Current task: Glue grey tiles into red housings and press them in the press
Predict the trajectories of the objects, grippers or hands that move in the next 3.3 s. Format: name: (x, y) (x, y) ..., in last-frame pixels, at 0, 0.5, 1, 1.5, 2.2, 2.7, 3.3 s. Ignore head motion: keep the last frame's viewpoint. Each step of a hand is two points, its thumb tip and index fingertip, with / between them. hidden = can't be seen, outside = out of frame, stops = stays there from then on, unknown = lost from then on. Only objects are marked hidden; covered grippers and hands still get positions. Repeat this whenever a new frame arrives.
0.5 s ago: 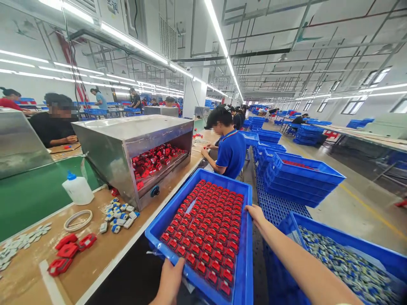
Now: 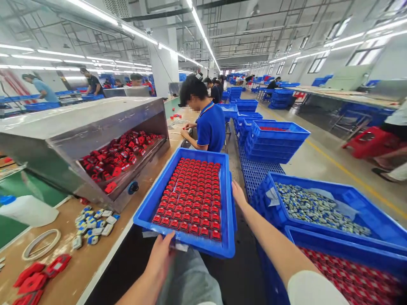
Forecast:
left hand: (174, 232)/(172, 232) (171, 200)/(166, 197) (177, 220)/(171, 208) (168, 238)/(175, 222) (181, 227)/(173, 202) (179, 229)/(180, 206) (176, 225)/(178, 209)
right hand: (230, 180)/(228, 182) (237, 189)/(234, 185) (208, 209)/(211, 202) (219, 245)/(204, 215) (207, 243)/(205, 214) (207, 240)/(206, 213) (206, 238)/(204, 213)

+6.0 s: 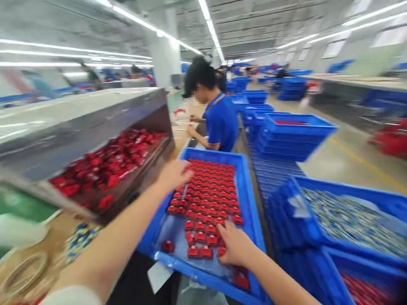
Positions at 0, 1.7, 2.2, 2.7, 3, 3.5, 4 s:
left hand: (200, 198)/(194, 186) (185, 243)/(192, 240) (184, 225)/(189, 222) (114, 188)/(114, 187) (142, 193)/(143, 184) (220, 272)/(214, 230) (204, 262)/(221, 231)
right hand: (223, 259)/(216, 229) (198, 225)/(181, 210) (124, 186)/(121, 178) (231, 269)/(218, 244) (237, 275)/(224, 237) (257, 278)/(228, 247) (250, 273)/(222, 241)

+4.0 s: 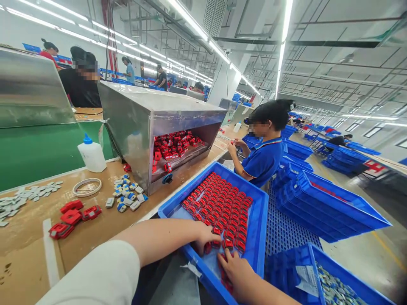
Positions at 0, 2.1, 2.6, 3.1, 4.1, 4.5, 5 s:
red plastic housing: hidden hidden (200, 253) (204, 255) (205, 251) (205, 249) (208, 245)

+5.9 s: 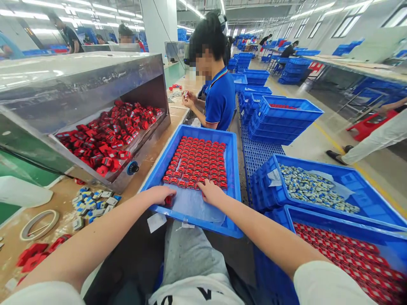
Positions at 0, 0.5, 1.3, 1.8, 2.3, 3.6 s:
handful of red housings: (169, 200) (170, 182) (173, 191) (166, 200) (175, 182) hidden
handful of red housings: hidden (184, 183) (184, 194) (193, 194) (191, 195) hidden
small paper strip: (178, 165) (178, 165) (178, 165) (178, 165) (178, 165) (171, 147)
left hand: (163, 202)/(173, 197) (164, 184)/(175, 180) (172, 200)/(178, 185) (164, 203)/(176, 197) (169, 185)/(178, 175) (141, 143)/(143, 137)
right hand: (205, 195)/(198, 184) (189, 195)/(186, 183) (181, 201)/(178, 192) (193, 206)/(187, 194) (191, 205)/(188, 194) (160, 153)/(163, 147)

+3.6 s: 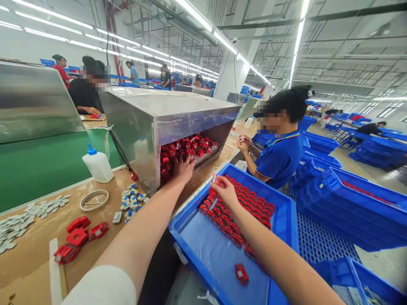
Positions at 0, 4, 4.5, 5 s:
right hand: (208, 183)/(210, 177) (227, 165)/(227, 165) unknown

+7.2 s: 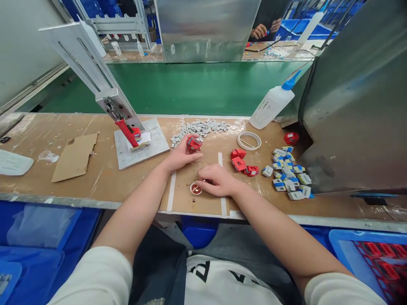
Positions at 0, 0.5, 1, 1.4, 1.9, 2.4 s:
red housing with grey tile: (194, 144) (195, 148) (198, 153) stops
thin wooden glue stick: (202, 181) (202, 184) (209, 173) (211, 160) (212, 158) (210, 156)
left hand: (204, 156)/(199, 139) (207, 157)/(199, 149) (202, 162)/(199, 152) (204, 161)/(203, 149) (204, 161)/(203, 153) (205, 163)/(201, 153)
right hand: (196, 183)/(209, 186) (195, 187)/(210, 188) (209, 164)/(221, 174) (219, 151)/(224, 167) (218, 151)/(225, 165) (213, 151)/(222, 163)

